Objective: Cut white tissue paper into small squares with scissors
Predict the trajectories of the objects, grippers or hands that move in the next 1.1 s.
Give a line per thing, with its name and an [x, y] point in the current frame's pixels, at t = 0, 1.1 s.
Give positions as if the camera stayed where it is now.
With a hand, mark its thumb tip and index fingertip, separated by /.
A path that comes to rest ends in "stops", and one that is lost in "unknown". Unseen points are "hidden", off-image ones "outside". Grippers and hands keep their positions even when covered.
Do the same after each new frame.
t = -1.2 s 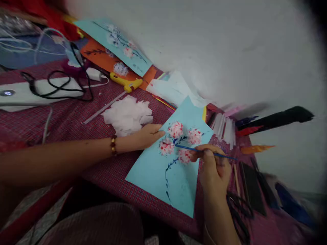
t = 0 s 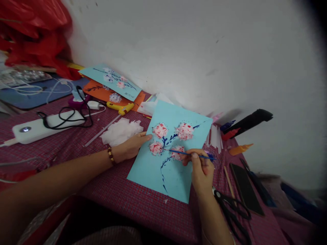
right hand: [194, 153]/[188, 153] [186, 156]/[180, 153]

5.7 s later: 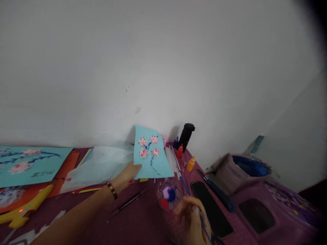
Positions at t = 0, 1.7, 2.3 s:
light blue paper with four pink flowers: [150, 154] [159, 164] [159, 164]
pink paint bottle: [165, 141] [174, 141] [174, 140]
left hand: [146, 165]/[147, 167] [177, 150]/[178, 146] [170, 136]/[170, 138]

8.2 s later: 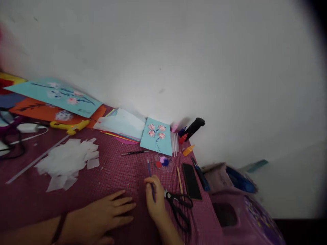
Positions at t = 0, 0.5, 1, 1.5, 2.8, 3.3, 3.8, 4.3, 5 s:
blue paintbrush: [151, 180] [148, 173] [144, 174] [144, 173] [117, 164] [113, 144] [100, 134] [96, 135] [110, 151]
left hand: [107, 241]/[138, 219] [130, 200]/[136, 199] [131, 187]/[141, 180] [130, 187]/[141, 180] [39, 170]/[32, 145] [54, 163]/[51, 140] [41, 172]/[36, 151] [66, 147]/[69, 138] [77, 147]/[77, 134]
right hand: [151, 182]/[146, 181] [143, 187]/[138, 179] [137, 194]/[138, 178] [140, 193]/[139, 178] [109, 176]/[102, 172] [100, 159]/[98, 153] [87, 144]/[86, 139] [80, 143]/[82, 140] [97, 171]/[98, 159]

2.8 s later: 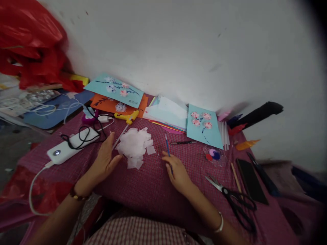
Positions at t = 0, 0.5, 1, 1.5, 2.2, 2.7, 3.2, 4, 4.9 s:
blue paintbrush: [169, 153] [160, 133] [147, 123] [144, 125] [162, 140] [161, 145] [161, 151] stops
orange paint bottle: [246, 145] [246, 145] [246, 145] [246, 145] [246, 145] [246, 145] [241, 134] [231, 144] [168, 161]
left hand: [120, 155]/[113, 136] [126, 149]/[121, 131] [120, 155]/[114, 139] [130, 136]/[129, 128] [140, 138]/[137, 126] [177, 160]/[181, 150] [168, 156]/[174, 149] [171, 164]/[178, 161] [172, 166]/[172, 164]
right hand: [167, 165]/[161, 160] [155, 148]/[153, 142] [143, 134]/[141, 129] [139, 133]/[139, 130] [156, 158]/[155, 149] [249, 144]/[252, 141] [250, 128]/[245, 126] [236, 151]/[230, 134] [165, 169]/[167, 157]

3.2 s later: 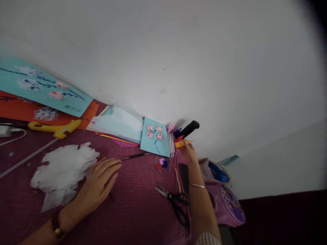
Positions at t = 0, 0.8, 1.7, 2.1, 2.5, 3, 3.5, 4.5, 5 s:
orange paint bottle: [181, 144] [166, 156] [116, 182] [121, 192] [125, 200] [132, 184] [128, 187] [174, 154] [185, 143]
left hand: [116, 175]/[122, 166] [117, 185]/[126, 179] [118, 188]/[119, 184] [125, 196]/[124, 198] [136, 208]/[141, 208] [139, 186]/[139, 185] [138, 192]/[141, 189] [129, 176]/[132, 170] [125, 168]/[126, 170]
right hand: [184, 139]/[182, 137] [166, 163]/[164, 148] [106, 196]/[111, 179] [110, 196]/[117, 193] [122, 210]/[125, 193] [137, 184]/[138, 179] [135, 185]/[132, 179] [180, 152]/[176, 150] [187, 139]/[189, 138]

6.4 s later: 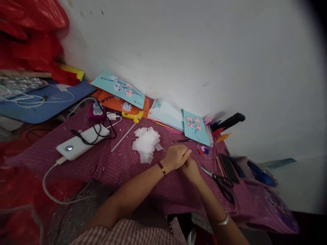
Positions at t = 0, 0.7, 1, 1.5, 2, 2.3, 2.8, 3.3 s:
blue paintbrush: [182, 150] [192, 155] [193, 155] [193, 154] [192, 155] [196, 152] [207, 150] [219, 151]
left hand: [188, 151]/[186, 160] [149, 157]/[152, 158] [149, 152]/[150, 153] [147, 144]/[152, 139] [148, 146]/[149, 147] [149, 131]/[150, 126] [188, 130]/[185, 133] [199, 132]/[196, 130]

